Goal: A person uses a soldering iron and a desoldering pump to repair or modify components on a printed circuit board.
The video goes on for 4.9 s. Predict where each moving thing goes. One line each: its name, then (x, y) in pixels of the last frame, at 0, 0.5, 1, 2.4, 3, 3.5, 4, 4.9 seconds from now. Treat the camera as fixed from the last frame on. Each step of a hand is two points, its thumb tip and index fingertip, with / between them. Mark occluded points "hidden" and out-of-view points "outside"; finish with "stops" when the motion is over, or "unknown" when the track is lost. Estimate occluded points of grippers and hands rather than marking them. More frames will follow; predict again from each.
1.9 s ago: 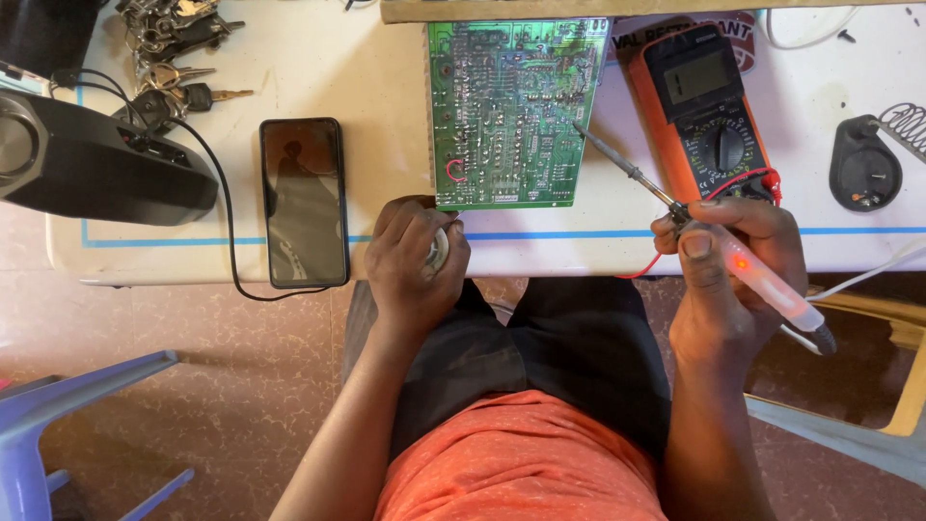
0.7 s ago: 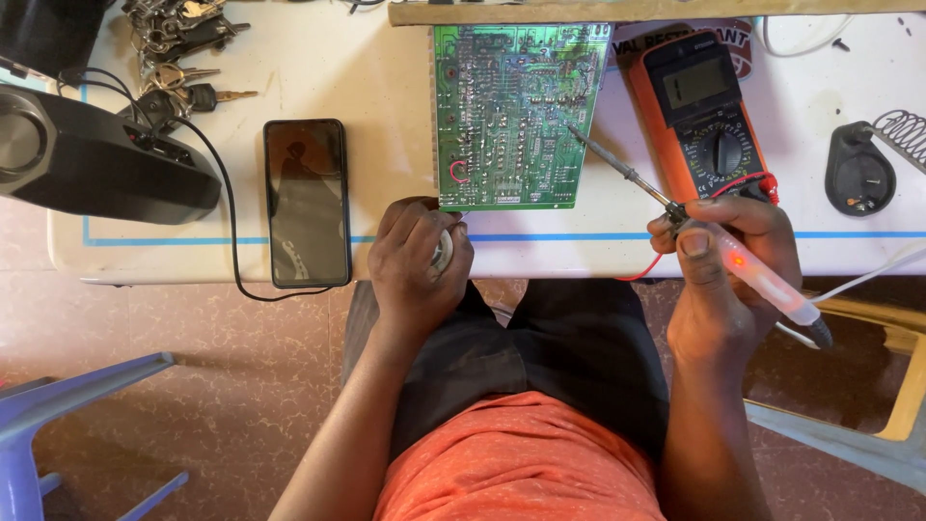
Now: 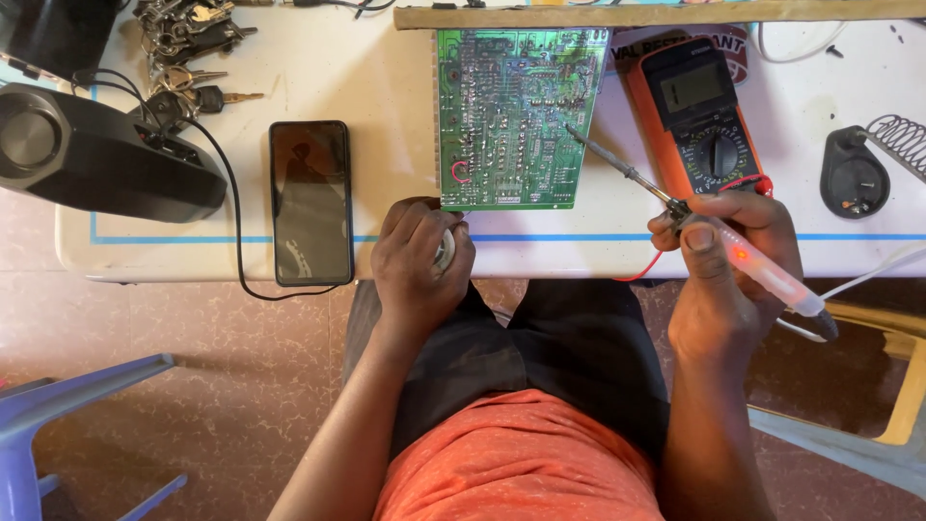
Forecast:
right hand: (702, 229)/(710, 208) (694, 228)/(706, 211) (698, 228)/(706, 207) (704, 224)/(708, 206) (697, 228)/(706, 211) (686, 234)/(699, 220) (682, 236)/(693, 223) (682, 238)/(692, 225)

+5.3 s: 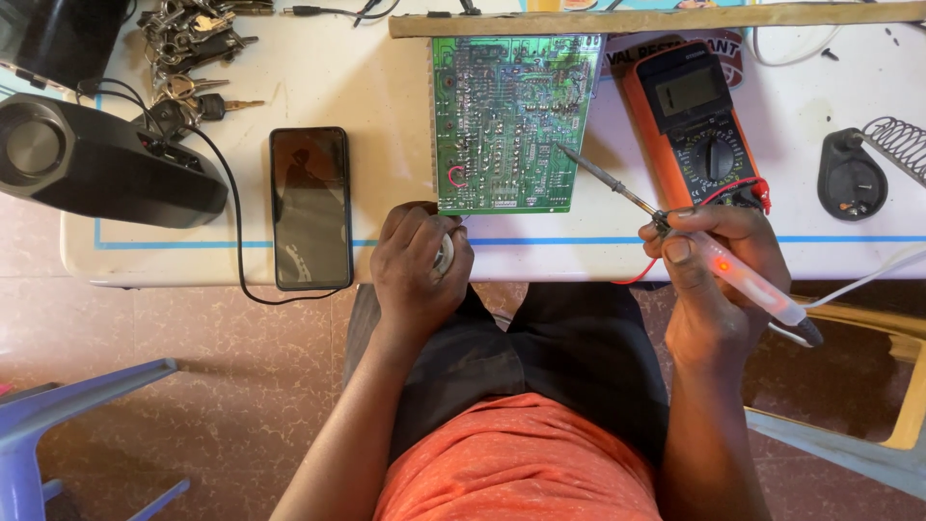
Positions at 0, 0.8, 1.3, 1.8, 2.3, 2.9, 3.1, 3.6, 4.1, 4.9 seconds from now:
soldering iron with translucent handle: (687, 239) (781, 232) (768, 228) (694, 228) (707, 195) (695, 211) (686, 210) stops
small white spool of solder wire: (441, 255) (440, 256) (442, 255) (422, 265) (493, 229) (547, 168) (549, 165) (548, 167) (548, 169) (376, 202)
left hand: (455, 227)/(456, 229) (454, 226)/(457, 228) (457, 227)/(455, 233) (449, 248)/(458, 242) (526, 203)/(528, 211) (543, 137)/(549, 142) (540, 136)/(551, 142) (545, 132)/(551, 142) (547, 139)/(549, 139) (411, 174)/(406, 176)
right hand: (676, 242)/(687, 228) (794, 239)/(793, 215) (783, 228)/(772, 201) (710, 234)/(698, 199) (730, 200)/(716, 170) (702, 216)/(711, 199) (692, 220)/(701, 199) (684, 222)/(696, 203) stops

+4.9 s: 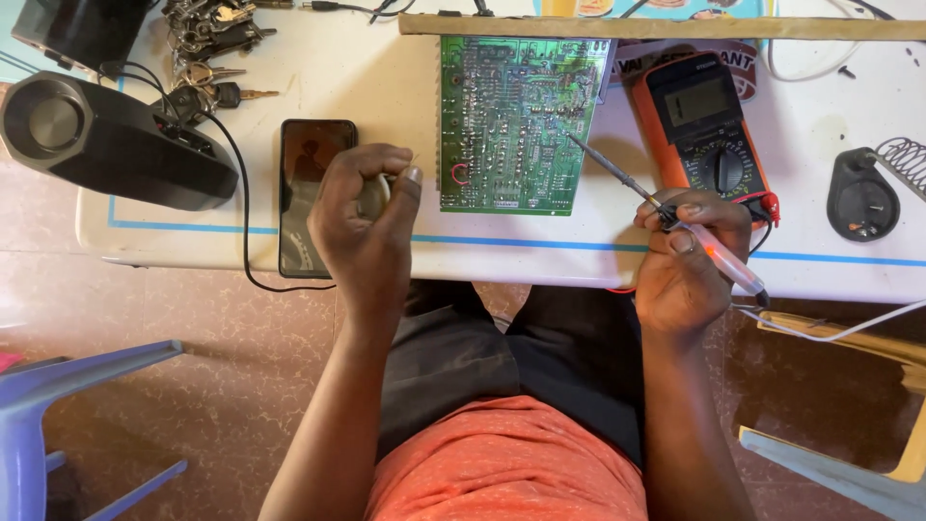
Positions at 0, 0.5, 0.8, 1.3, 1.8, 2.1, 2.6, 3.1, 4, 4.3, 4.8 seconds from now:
small white spool of solder wire: (373, 195) (402, 224) (406, 225) (390, 228) (540, 182) (547, 178) (552, 176) (550, 176) (411, 223) (423, 226) (435, 229)
left hand: (409, 171)/(403, 172) (424, 204)/(422, 203) (423, 203)/(425, 204) (412, 200)/(414, 201) (543, 149)/(549, 153) (547, 143)/(554, 151) (548, 138)/(551, 150) (554, 136)/(552, 151) (431, 208)/(429, 202) (430, 212)/(434, 206) (438, 211)/(435, 212)

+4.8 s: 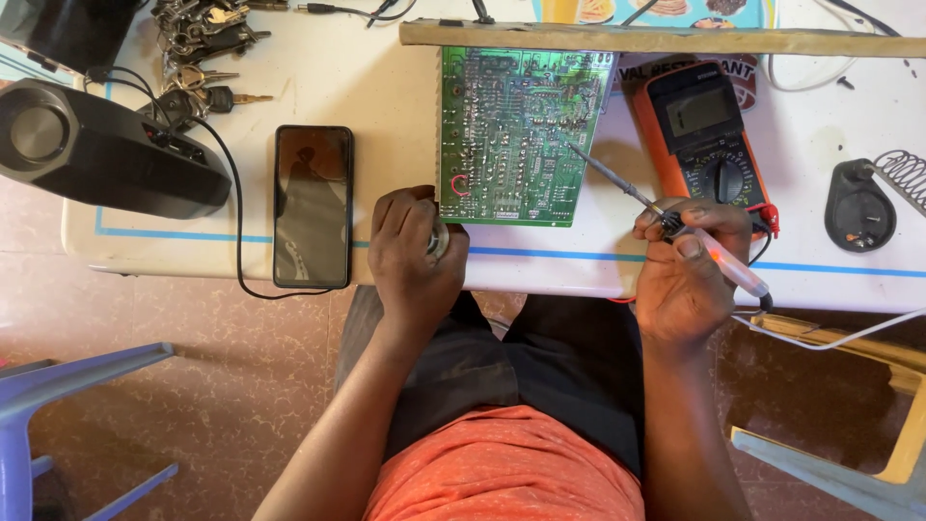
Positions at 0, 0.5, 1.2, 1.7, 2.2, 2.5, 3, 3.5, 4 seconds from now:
left hand: (439, 221)/(436, 222) (440, 222)/(436, 237) (442, 222)/(436, 238) (440, 224)/(436, 239) (441, 223)/(435, 239) (440, 223)/(433, 238) (439, 224)/(434, 237) (441, 223)/(434, 238) (442, 226)/(430, 247)

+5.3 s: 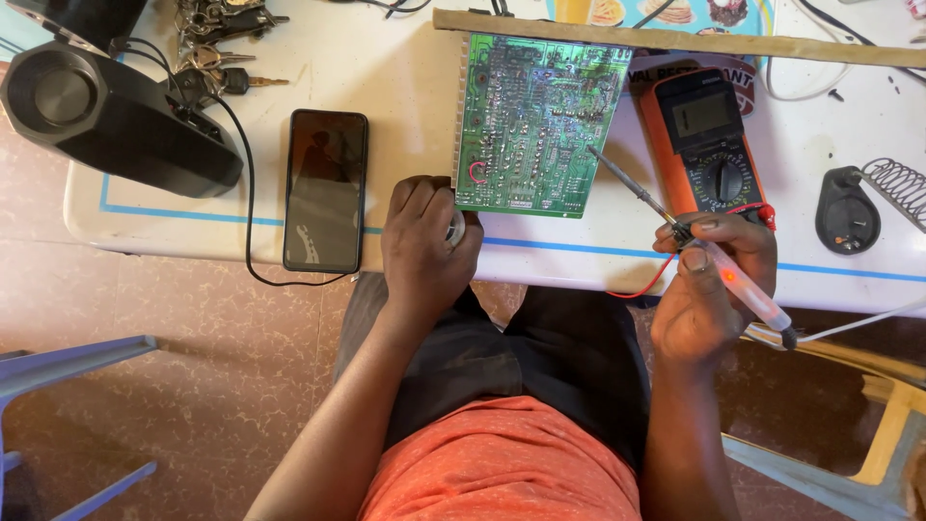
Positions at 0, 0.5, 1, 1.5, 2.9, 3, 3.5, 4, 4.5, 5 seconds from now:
soldering iron with translucent handle: (694, 246) (693, 243) (709, 247) (704, 244) (709, 249) (738, 249) (789, 226) (746, 237) (775, 154) (779, 161)
left hand: (456, 214)/(445, 228) (458, 213)/(446, 228) (458, 213)/(447, 231) (456, 214)/(445, 231) (458, 212)/(450, 229) (457, 212)/(448, 229) (474, 225)/(456, 160) (454, 231)/(438, 179) (455, 217)/(441, 183) (454, 215)/(443, 184)
right hand: (691, 254)/(707, 236) (697, 252)/(707, 231) (711, 257)/(724, 235) (707, 254)/(714, 237) (709, 263)/(723, 237) (745, 257)/(755, 238) (797, 226)/(800, 208) (763, 240)/(753, 223) (812, 122)/(799, 140) (819, 129)/(811, 146)

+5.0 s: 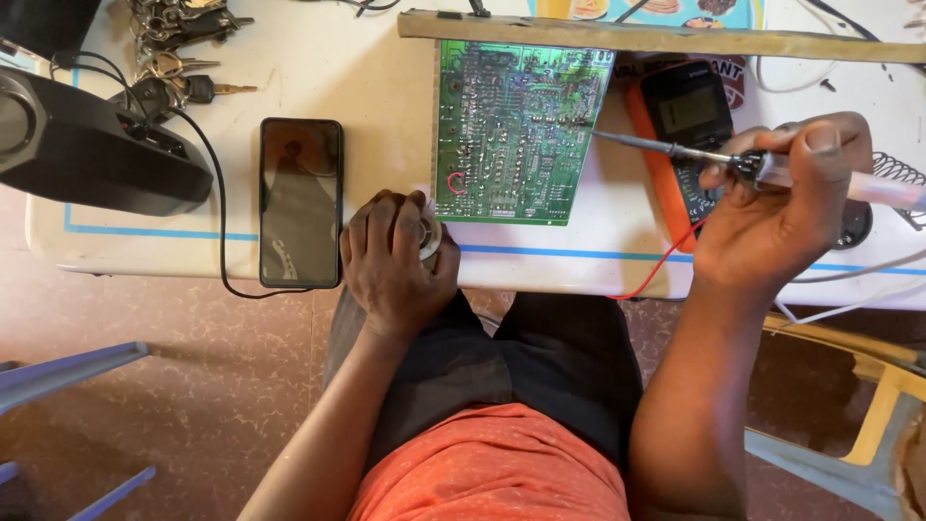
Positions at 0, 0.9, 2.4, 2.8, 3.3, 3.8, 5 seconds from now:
soldering iron with translucent handle: (767, 169) (741, 199) (722, 224) (722, 221) (728, 219) (730, 220) (722, 217)
small white spool of solder wire: (425, 236) (425, 237) (425, 237) (425, 238) (424, 239) (412, 245) (475, 287)
left hand: (433, 226)/(420, 196) (432, 226)/(419, 199) (432, 228)/(419, 197) (432, 228)/(419, 197) (432, 229)/(419, 198) (422, 249)/(422, 220) (501, 271)/(499, 287)
right hand: (808, 137)/(800, 153) (768, 168)/(741, 175) (729, 210)/(721, 198) (732, 208)/(725, 196) (738, 207)/(734, 194) (741, 208)/(730, 197) (752, 198)/(726, 197)

